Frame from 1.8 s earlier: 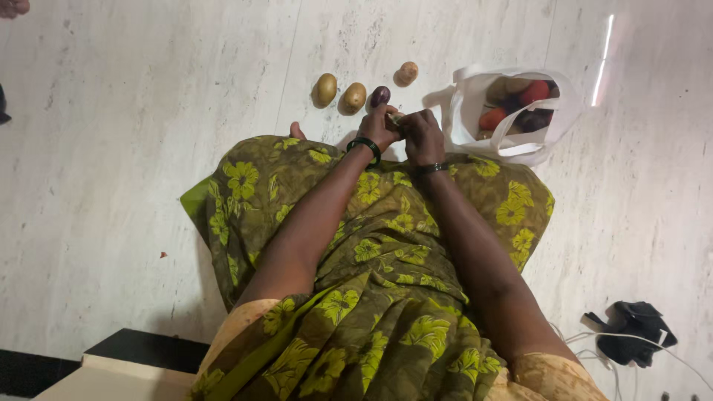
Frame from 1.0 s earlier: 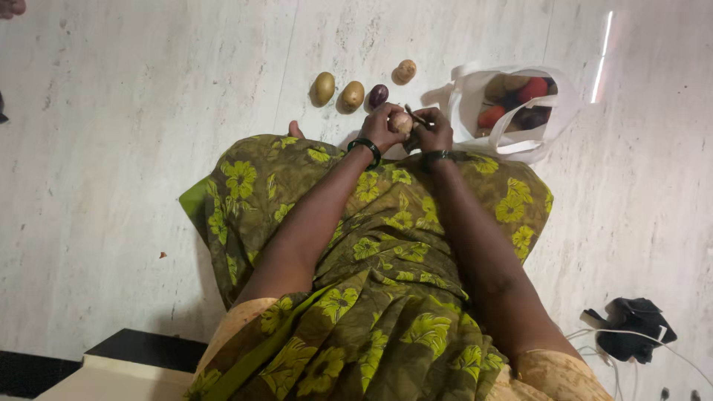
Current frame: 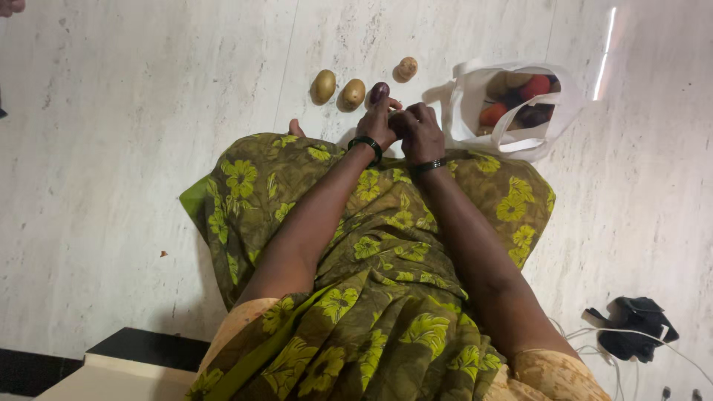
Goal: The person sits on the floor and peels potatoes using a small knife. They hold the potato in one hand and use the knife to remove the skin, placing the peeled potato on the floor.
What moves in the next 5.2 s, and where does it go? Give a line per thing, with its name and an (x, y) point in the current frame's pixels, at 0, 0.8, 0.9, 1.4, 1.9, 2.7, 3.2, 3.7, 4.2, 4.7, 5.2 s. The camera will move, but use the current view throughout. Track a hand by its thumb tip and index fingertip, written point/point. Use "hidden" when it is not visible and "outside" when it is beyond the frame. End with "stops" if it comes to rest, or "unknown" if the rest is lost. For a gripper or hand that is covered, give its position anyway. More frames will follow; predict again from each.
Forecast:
left hand: (402, 129)/(396, 103) (406, 134)/(401, 109) (406, 137)/(403, 104) (405, 136)/(399, 89) (397, 128)/(394, 83) (410, 126)/(399, 101) (406, 130)/(393, 97) (412, 133)/(405, 109) stops
right hand: (403, 124)/(398, 119) (416, 122)/(410, 111) (419, 122)/(414, 112) (411, 120)/(405, 110) (406, 128)/(396, 115) (417, 120)/(418, 110) (413, 121)/(415, 113) (420, 123)/(416, 112) (417, 124)/(414, 115) stops

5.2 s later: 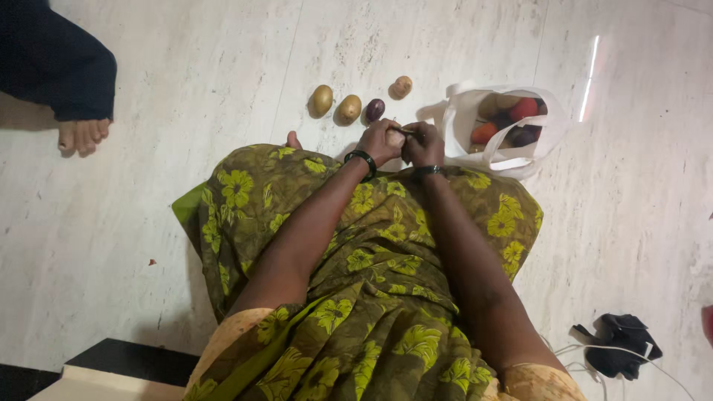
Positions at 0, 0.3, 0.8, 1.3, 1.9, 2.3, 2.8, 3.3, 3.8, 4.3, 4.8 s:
pale round potato: (394, 137) hidden hidden hidden (391, 138) (387, 125) (388, 127) (391, 128) (395, 131) (400, 131) (396, 126)
small knife: (404, 131) hidden hidden hidden (398, 131) (397, 126) (396, 119) (398, 119) (403, 119) stops
left hand: (402, 149)/(397, 126) (397, 151)/(394, 118) (396, 150)/(390, 115) (398, 147)/(385, 111) (401, 150)/(390, 115) (381, 107)/(379, 108) (383, 109)/(388, 114) (386, 105)/(391, 119) (391, 113)/(396, 118) (395, 122)/(395, 122) (390, 117)/(391, 115)
right hand: (409, 134)/(405, 128) (401, 151)/(391, 142) (400, 151)/(390, 139) (400, 143)/(392, 136) (407, 138)/(401, 129) (397, 141)/(393, 124) (406, 140)/(396, 121) (408, 135)/(399, 117) (408, 130)/(404, 117) stops

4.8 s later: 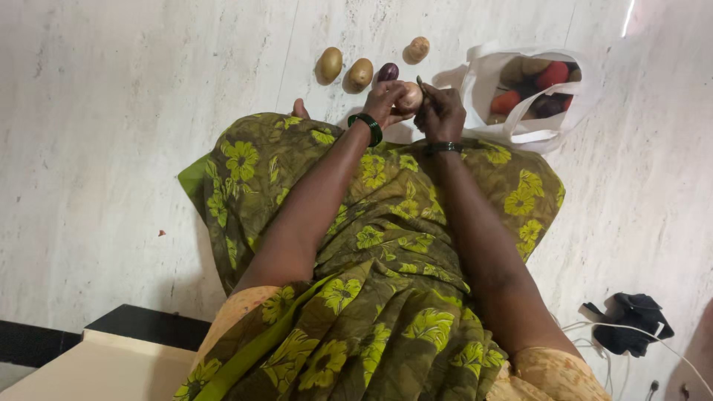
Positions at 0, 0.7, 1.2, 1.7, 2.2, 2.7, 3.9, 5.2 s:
small knife: (422, 89) (414, 90) (412, 90) (407, 95) (413, 88) (407, 96) (404, 97) (422, 91)
left hand: (404, 87)/(404, 85) (398, 87)/(404, 85) (403, 88)/(404, 83) (403, 88)/(404, 78) (409, 93)/(404, 73) (414, 110)/(413, 87) (416, 110)/(393, 65) (417, 112)/(411, 84)
right hand: (426, 101)/(423, 86) (422, 106)/(414, 90) (420, 103)/(414, 92) (418, 109)/(409, 94) (421, 107)/(414, 88) (419, 107)/(413, 96) (415, 105)/(410, 98) (429, 96)/(425, 90)

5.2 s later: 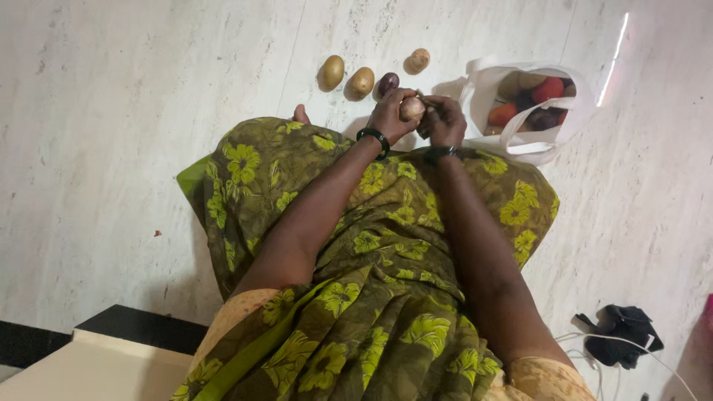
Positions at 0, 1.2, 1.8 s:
small knife: (423, 101) (405, 101) (404, 100)
right hand: (430, 106)/(426, 100) (420, 113)/(414, 105) (415, 116)/(407, 105)

